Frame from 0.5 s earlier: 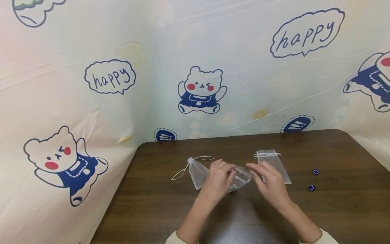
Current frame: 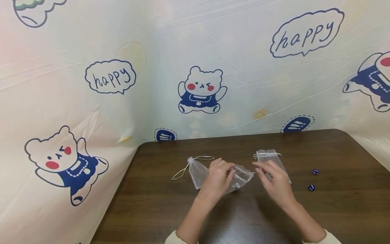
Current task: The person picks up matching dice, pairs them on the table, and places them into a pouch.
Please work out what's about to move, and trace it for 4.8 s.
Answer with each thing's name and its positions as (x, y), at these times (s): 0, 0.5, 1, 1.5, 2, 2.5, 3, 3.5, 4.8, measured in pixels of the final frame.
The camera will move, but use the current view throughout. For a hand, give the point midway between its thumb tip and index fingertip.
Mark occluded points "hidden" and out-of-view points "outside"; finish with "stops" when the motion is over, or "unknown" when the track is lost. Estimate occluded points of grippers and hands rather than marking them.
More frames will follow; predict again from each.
sheer white drawstring pouch: (239, 180) (239, 181) (240, 181) (242, 180) (246, 182) (248, 180) (245, 177) (249, 178) (242, 179)
left hand: (230, 170) (230, 170) (230, 171) (230, 170) (228, 170) (227, 175) (220, 169) (214, 167) (203, 164)
right hand: (250, 167) (247, 175) (247, 175) (257, 170) (263, 166) (269, 164) (273, 163) (279, 163) (271, 165)

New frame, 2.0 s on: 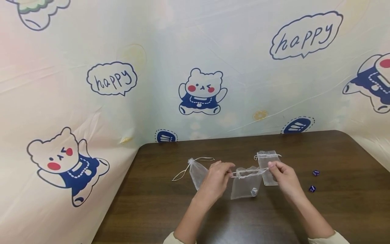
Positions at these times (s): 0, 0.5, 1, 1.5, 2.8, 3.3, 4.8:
sheer white drawstring pouch: (246, 183) (248, 181) (245, 178) (249, 179) (243, 180) (234, 177) (228, 170)
left hand: (228, 171) (227, 176) (220, 170) (215, 168) (203, 165) (198, 162) (203, 165)
right hand: (263, 167) (269, 165) (274, 164) (279, 164) (272, 166) (261, 163) (252, 165)

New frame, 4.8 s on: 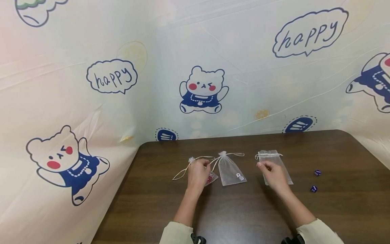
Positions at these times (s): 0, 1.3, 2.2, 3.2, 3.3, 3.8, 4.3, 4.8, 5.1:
blue die: (318, 173) (318, 173) (318, 173) hidden hidden (317, 174) (317, 174) (310, 173) (302, 175)
left hand: (204, 164) (247, 163) (269, 174) (269, 182) stops
right hand: (253, 165) (271, 162) (284, 162) (303, 159) (308, 159) (314, 171) (312, 175) (305, 174) (297, 176)

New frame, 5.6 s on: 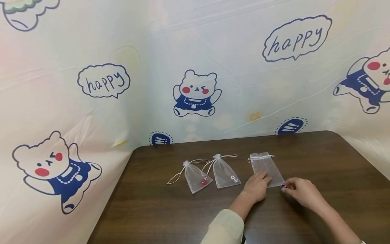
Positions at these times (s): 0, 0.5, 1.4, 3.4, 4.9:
blue die: (283, 187) (276, 198) stops
blue die: (306, 189) (306, 189) (306, 189) (305, 190) (286, 198)
right hand: (278, 190) (270, 200) (270, 203) (299, 190) (280, 200)

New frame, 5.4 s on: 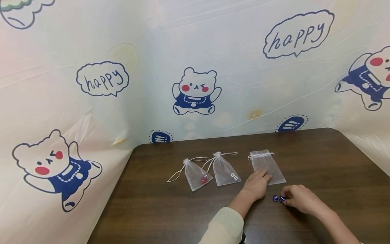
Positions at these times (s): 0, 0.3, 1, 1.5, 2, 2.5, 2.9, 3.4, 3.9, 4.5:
sheer white drawstring pouch: (268, 167) (268, 167) (266, 168) (265, 168) (266, 168) (264, 178) (257, 180) (255, 181) (257, 182) (258, 174)
left hand: (263, 181) (263, 181) (260, 180) (257, 178) (256, 168) (251, 178) (247, 186) (247, 193) (247, 196) (245, 192)
right hand: (278, 202) (278, 202) (279, 194) (282, 190) (286, 175) (269, 176) (259, 174) (254, 173) (255, 171) (262, 162)

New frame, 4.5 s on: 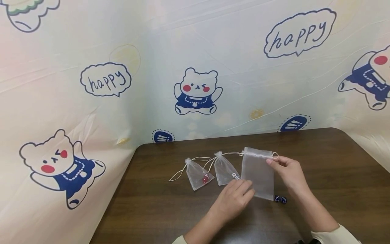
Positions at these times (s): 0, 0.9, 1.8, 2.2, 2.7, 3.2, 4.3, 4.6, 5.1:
sheer white drawstring pouch: (258, 174) (252, 180) (248, 179) (243, 172) (242, 169) (243, 170) (243, 181) (244, 184) (248, 188)
blue die: (284, 200) (284, 200) (284, 200) (284, 200) (283, 200) (283, 198) (275, 163) (267, 165) (254, 172)
left hand: (245, 192) (234, 167) (233, 174) (230, 169) (229, 166) (229, 166) (230, 175) (232, 178) (237, 180)
right hand: (262, 162) (257, 175) (256, 174) (263, 180) (276, 197) (277, 198) (270, 165) (263, 167) (250, 173)

